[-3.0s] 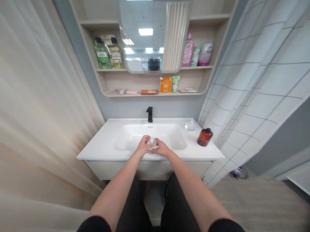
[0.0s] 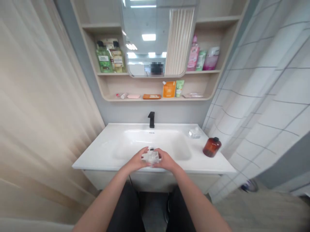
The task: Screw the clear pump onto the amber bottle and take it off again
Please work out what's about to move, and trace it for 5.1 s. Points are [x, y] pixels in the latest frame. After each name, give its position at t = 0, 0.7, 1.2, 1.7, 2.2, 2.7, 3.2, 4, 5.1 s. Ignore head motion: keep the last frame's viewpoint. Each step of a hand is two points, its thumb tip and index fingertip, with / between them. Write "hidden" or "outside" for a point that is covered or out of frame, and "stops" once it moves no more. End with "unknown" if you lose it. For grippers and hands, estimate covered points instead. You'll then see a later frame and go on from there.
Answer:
clear plastic bottle: [152, 157] [105, 151] [98, 153] stops
amber bottle: [212, 147] [212, 147] [212, 147] [212, 146] [170, 146] [154, 151] stops
black bottle cap: [216, 139] [216, 139] [216, 139] [216, 140] [167, 140] [148, 148] [149, 152] [148, 150] [140, 148]
left hand: [150, 165]/[149, 149] [111, 152]/[103, 153] [105, 152]/[91, 149] [140, 154]/[138, 146] [145, 151]/[145, 148] [149, 149]/[149, 148] [148, 147]/[148, 153] [149, 149]/[148, 149] [142, 144]/[142, 148]
right hand: [152, 167]/[153, 153] [153, 161]/[152, 150] [162, 151]/[163, 148] [205, 149]/[227, 144] [168, 152]/[171, 142] [157, 159]/[154, 147] [159, 156]/[154, 146] [159, 156]/[154, 147] [155, 158]/[155, 147]

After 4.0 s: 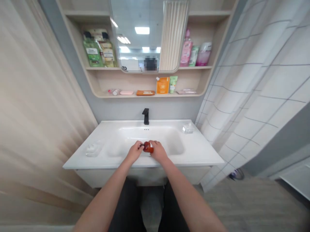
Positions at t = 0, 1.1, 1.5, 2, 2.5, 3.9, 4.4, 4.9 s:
clear plastic bottle: [93, 151] [93, 151] [93, 151] [93, 151] [90, 150] [140, 140] stops
amber bottle: [149, 148] [148, 146] [153, 141] [152, 142] [152, 142] [150, 144] stops
black bottle cap: [142, 146] [135, 144] [111, 153] [73, 157] hidden [80, 155] stops
left hand: [144, 145]/[143, 145] [137, 141]/[137, 144] [113, 155]/[110, 153] [78, 157]/[75, 158] [96, 151]/[85, 145] [141, 143]/[139, 135] [138, 143]/[140, 135] [136, 144]/[141, 134]

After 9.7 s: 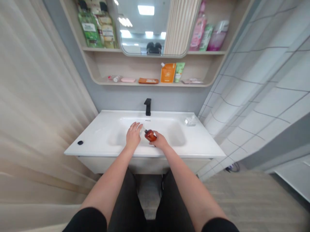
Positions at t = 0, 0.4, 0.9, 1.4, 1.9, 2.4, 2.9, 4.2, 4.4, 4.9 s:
clear plastic bottle: [142, 130] [142, 130] [142, 129] [143, 129] [143, 127] [145, 125] [147, 122] [150, 119] [151, 119] [154, 118]
left hand: [136, 134]/[143, 125] [137, 134]/[143, 124] [137, 134]/[143, 126] [137, 133]/[144, 126] [138, 132]/[145, 124] [139, 129]/[147, 122] [141, 127]/[149, 121] [146, 125]/[154, 124] [147, 126]/[155, 125] [151, 125]/[158, 125]

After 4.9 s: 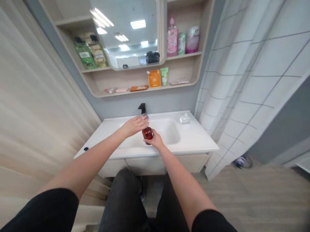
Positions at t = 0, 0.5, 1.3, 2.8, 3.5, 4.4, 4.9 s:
clear plastic bottle: [144, 120] [144, 120] [144, 120] [133, 138] [134, 138] [138, 140] [143, 138]
amber bottle: [148, 134] [147, 134] [147, 134] [160, 128] [191, 128] stops
left hand: [142, 126]/[149, 126] [142, 127]/[149, 127] [141, 127]/[148, 127] [136, 142]/[131, 138] [136, 142]/[132, 136] [138, 145]/[137, 135] [98, 138]/[97, 137]
right hand: [144, 140]/[148, 130] [143, 141]/[148, 130] [143, 141]/[148, 131] [155, 132]/[163, 125] [189, 128]/[202, 122] [139, 145]/[140, 136] [141, 143]/[143, 136]

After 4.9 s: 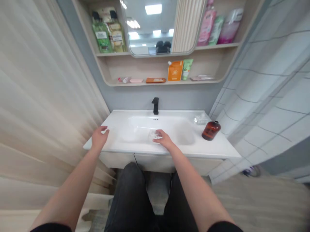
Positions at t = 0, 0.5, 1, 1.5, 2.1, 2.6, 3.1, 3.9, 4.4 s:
white and clear pump: hidden [110, 130] [144, 127] [151, 132] stops
left hand: [108, 130]/[107, 128] [112, 129]/[110, 127] [145, 129]/[146, 126] [153, 134]/[154, 130] [154, 134]/[153, 132] [154, 134]/[152, 134] [154, 135]/[154, 132] [152, 133]/[154, 128] [153, 133]/[154, 128]

